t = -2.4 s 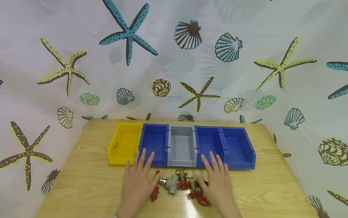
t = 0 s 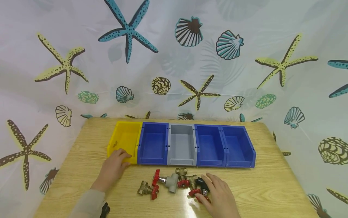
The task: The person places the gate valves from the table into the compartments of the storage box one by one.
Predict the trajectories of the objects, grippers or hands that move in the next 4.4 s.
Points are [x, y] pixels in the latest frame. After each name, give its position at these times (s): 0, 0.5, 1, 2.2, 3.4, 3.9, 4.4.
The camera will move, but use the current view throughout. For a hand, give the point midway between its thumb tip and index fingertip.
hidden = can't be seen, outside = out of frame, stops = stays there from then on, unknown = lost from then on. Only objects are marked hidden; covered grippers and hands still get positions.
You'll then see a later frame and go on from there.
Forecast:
black gate valve with red handle: [204, 190] [204, 190] [203, 191] [208, 186] [224, 174] [233, 167] [242, 158]
right hand: [199, 181] [198, 184] [197, 185] [203, 182] [217, 170] [225, 163] [234, 155]

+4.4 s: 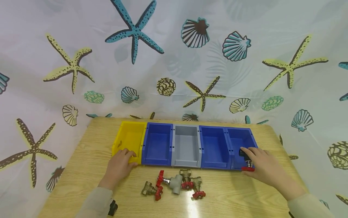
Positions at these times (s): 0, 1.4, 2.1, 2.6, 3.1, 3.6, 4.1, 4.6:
black gate valve with red handle: [247, 161] [240, 147] [236, 146] stops
right hand: [239, 158] [233, 144] [230, 143] [230, 144] [229, 144] [230, 145] [234, 148] [238, 157]

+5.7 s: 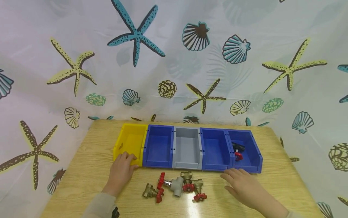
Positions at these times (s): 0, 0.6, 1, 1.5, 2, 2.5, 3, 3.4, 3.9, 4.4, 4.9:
brass gate valve with red handwheel: [198, 190] [198, 190] [198, 190] [198, 190] [198, 191] [198, 192] [198, 192] [200, 191] [203, 189] [208, 185] [213, 179]
right hand: [221, 179] [210, 186] [203, 187] [196, 186] [192, 186] [192, 186] [193, 185] [195, 186] [199, 184] [203, 181] [207, 176]

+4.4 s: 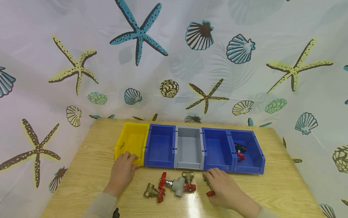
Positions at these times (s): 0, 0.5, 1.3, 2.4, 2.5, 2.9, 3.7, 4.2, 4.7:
brass gate valve with red handwheel: [209, 186] [214, 180] [218, 168] [216, 151] [215, 150] [211, 149] [210, 152] stops
right hand: [204, 181] [209, 176] [214, 166] [213, 150] [212, 149] [210, 148] stops

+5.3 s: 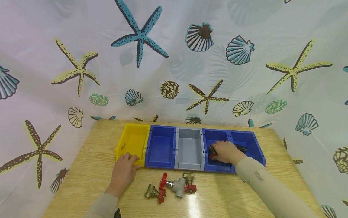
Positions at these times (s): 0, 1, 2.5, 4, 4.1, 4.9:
right hand: [212, 151] [212, 152] [195, 171] [186, 180] stops

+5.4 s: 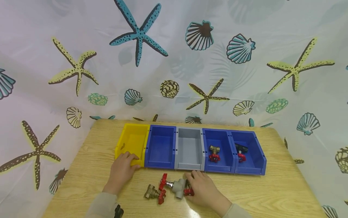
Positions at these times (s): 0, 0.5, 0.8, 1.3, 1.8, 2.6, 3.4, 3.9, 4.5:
brass gate valve with red handwheel: [188, 186] [191, 187] [192, 186] [192, 183] [192, 176] [191, 162] [188, 153] [184, 151] [182, 151]
right hand: [186, 182] [188, 182] [188, 182] [188, 178] [188, 172] [187, 159] [185, 151] stops

